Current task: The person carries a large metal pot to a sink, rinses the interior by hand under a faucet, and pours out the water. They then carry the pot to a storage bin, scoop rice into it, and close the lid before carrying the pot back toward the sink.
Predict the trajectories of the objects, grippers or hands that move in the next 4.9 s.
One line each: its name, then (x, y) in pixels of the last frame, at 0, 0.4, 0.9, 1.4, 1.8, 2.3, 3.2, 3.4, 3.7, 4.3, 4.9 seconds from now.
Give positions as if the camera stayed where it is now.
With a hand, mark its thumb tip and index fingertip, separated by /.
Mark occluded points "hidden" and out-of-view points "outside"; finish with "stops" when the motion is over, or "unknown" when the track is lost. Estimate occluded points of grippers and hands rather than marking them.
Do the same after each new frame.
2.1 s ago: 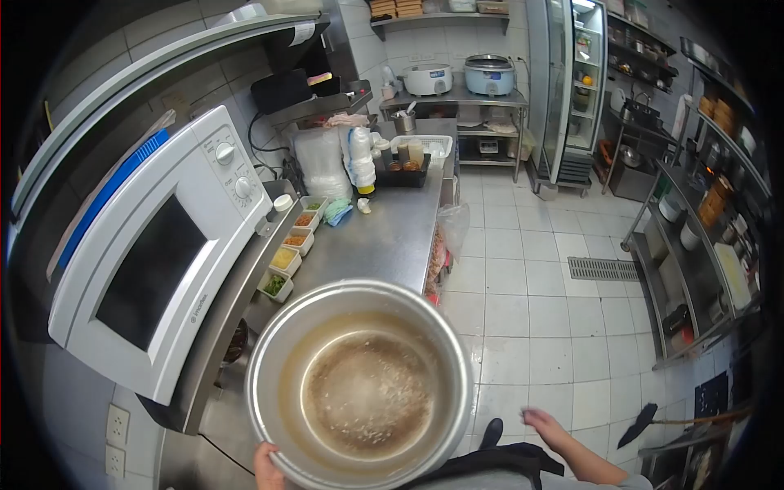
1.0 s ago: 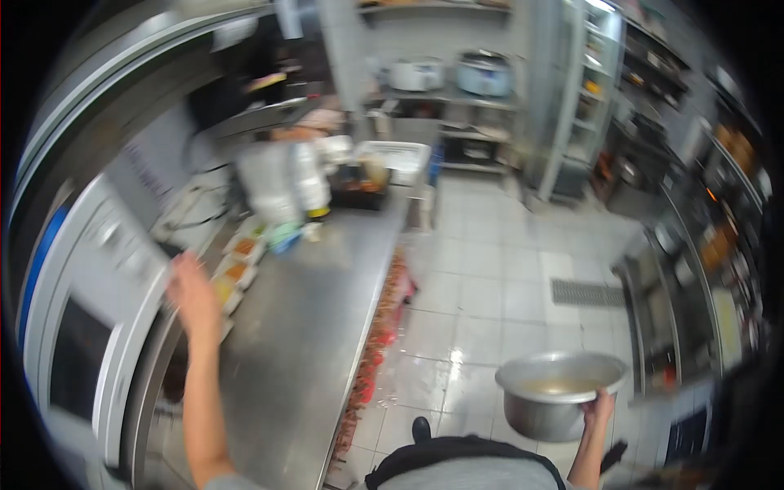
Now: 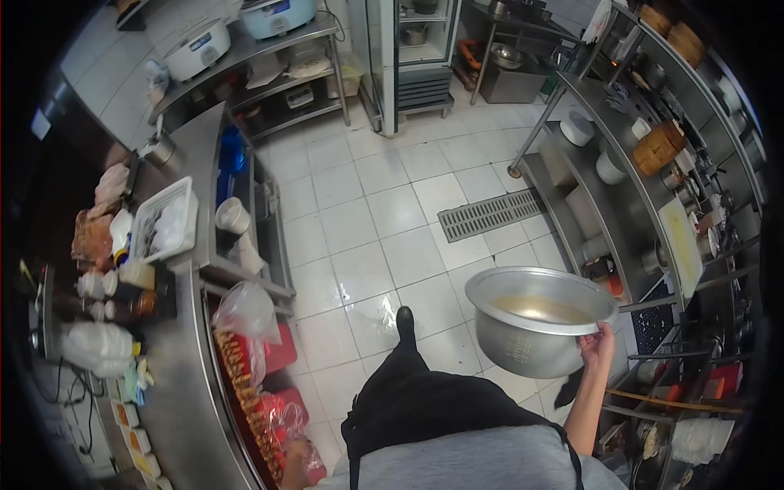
large metal pot: (539, 321) (555, 237) (553, 130) (524, 38) (524, 14) (526, 8) (549, 10) (553, 11) (557, 11) (563, 13) (557, 18)
small white cap: hidden hidden hidden (416, 11) (460, 3) (474, 1) (506, 4) (511, 5) (517, 6) (544, 1) hidden
glass refrigerator door: (380, 64) (380, 64) (351, 14) outside outside outside hidden hidden hidden hidden hidden
left hand: (310, 441)/(309, 443) (348, 207)/(341, 201) (394, 5)/outside (428, 8)/outside (472, 4)/outside (480, 0)/outside unknown
right hand: (601, 321)/(596, 320) (617, 219)/(612, 218) (589, 117)/(589, 117) (556, 28)/(555, 29) (553, 5)/(553, 5) (544, 0)/(543, 1) unknown

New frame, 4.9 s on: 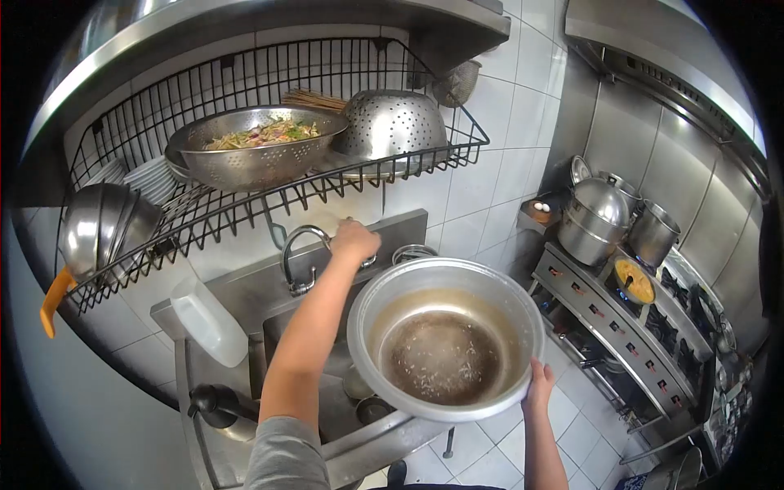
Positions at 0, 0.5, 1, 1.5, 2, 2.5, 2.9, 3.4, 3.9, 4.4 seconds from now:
chrome gooseneck faucet with lever: (348, 233) (375, 216) stops
left hand: (376, 233)/(357, 227) (384, 246)/(379, 240) (422, 247)/(421, 252) (422, 244)/(424, 247) (373, 352)/(351, 332) (371, 363)/(358, 332) (370, 366)/(362, 335) (363, 371)/(348, 355) (380, 378)/(361, 364) (383, 373)/(361, 353)
right hand: (537, 360)/(534, 359) (536, 351)/(533, 355) (538, 340)/(548, 326) (426, 245)/(416, 257) (402, 373)/(392, 361) (417, 385)/(402, 382) (395, 341)/(384, 333) (396, 375)/(384, 370) (407, 372)/(387, 365) (411, 346)/(404, 344)

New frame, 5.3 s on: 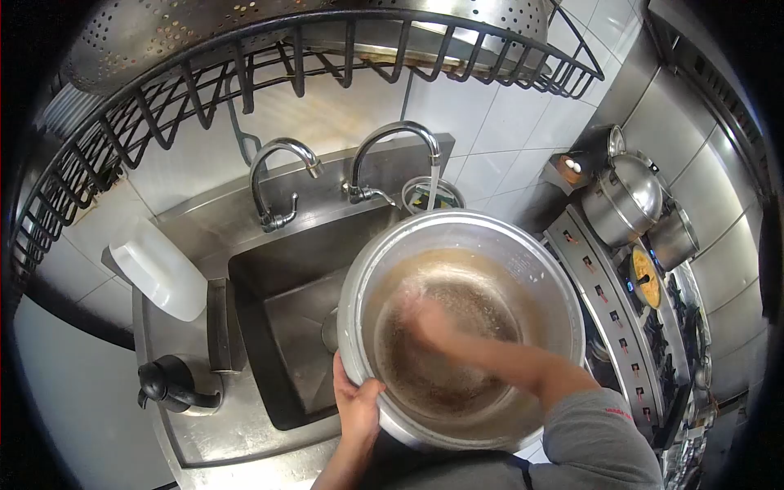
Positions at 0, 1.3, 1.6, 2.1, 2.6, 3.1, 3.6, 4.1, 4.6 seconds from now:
large metal pot: (461, 331) (452, 327) (450, 326) (453, 324) (453, 325) (453, 324) (458, 325) (450, 316) (450, 317)
left hand: (381, 384)/(355, 342) (377, 379)/(345, 339) (377, 380)/(347, 339) (377, 379)/(347, 341) (375, 378)/(344, 339) (375, 377)/(348, 338) (376, 374)/(352, 333) (394, 232)/(373, 208) (422, 208)/(404, 206)
right hand: (416, 324)/(411, 310) (421, 384)/(396, 381) (411, 297)/(407, 293) (426, 325)/(423, 320) (448, 290)/(447, 284) (371, 318)/(370, 305) (366, 307)/(361, 294) (456, 180)/(456, 177) (521, 230)/(530, 226)

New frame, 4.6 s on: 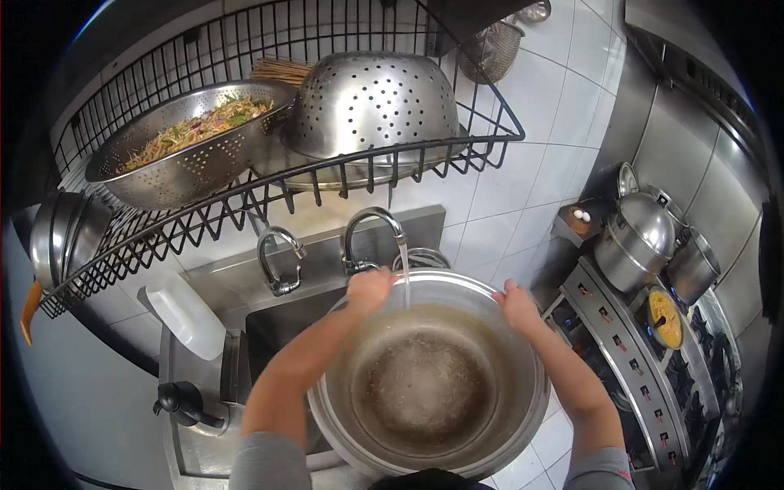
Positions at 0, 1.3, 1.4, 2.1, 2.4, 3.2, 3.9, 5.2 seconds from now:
left hand: (399, 280)/(385, 279) (445, 285)/(438, 277) (471, 289)/(465, 279) (442, 291)/(433, 284) (455, 296)/(453, 280) (402, 291)/(390, 286) (359, 331)/(349, 310) (332, 372)/(333, 343)
right hand: (496, 295)/(507, 290) (500, 303)/(513, 290) (481, 294)/(492, 277) (495, 303)/(506, 291) (484, 298)/(498, 281) (512, 312)/(526, 301) (530, 325)/(543, 323) (372, 410)/(361, 404)

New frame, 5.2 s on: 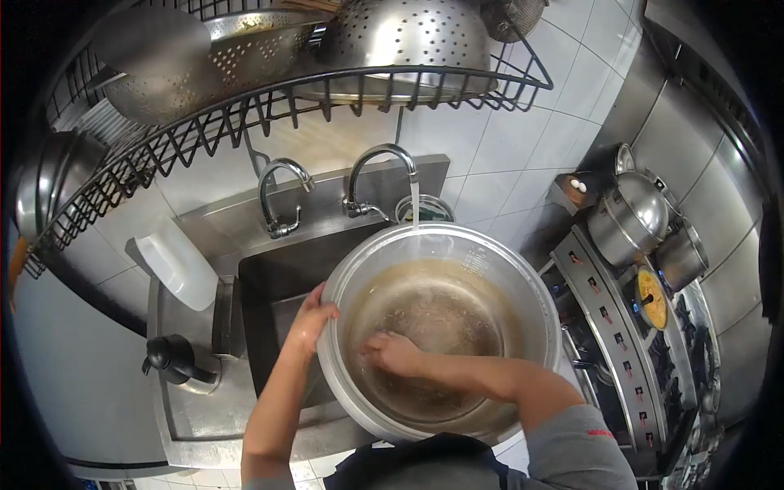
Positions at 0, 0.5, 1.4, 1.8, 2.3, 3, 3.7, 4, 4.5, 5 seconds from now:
left hand: (337, 313)/(337, 284) (349, 375)/(323, 339) stops
right hand: (374, 358)/(362, 351) (388, 330)/(379, 312) (409, 389)/(404, 385) (479, 355)/(486, 353) (464, 304)/(466, 303) (416, 359)/(418, 354) (463, 311)/(466, 309) (400, 365)/(403, 363) (376, 361)/(375, 355) (431, 413)/(435, 412)

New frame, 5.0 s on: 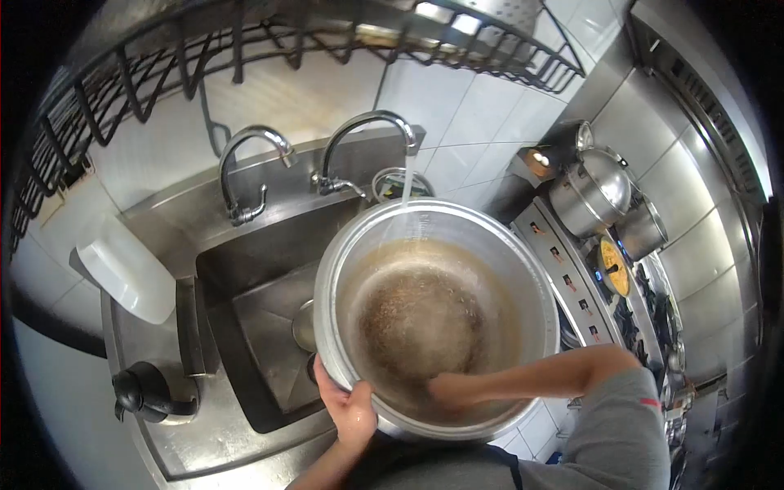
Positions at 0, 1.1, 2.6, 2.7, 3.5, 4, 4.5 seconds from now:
large metal pot: (436, 320) (443, 316) (498, 318) (496, 315) (453, 302) (454, 298) (469, 321)
small white cap: hidden (556, 302) (653, 241) (645, 213) (570, 171) (570, 171) (563, 175)
chrome gooseneck faucet with lever: (361, 119) (361, 119) (361, 119) (361, 119) (339, 129) (317, 132) (303, 195)
left hand: (364, 387)/(327, 348) (466, 294)/(445, 272) (384, 290)/(377, 302) (401, 300)/(395, 306) (346, 192)/(350, 198) (349, 162)/(359, 161) (407, 360)/(403, 362)
right hand: (439, 401)/(441, 399) (548, 304)/(560, 296) (636, 243)/(636, 222) (623, 216)/(625, 196) (541, 177)/(552, 160) (542, 180)/(550, 162) (528, 191)/(528, 164)

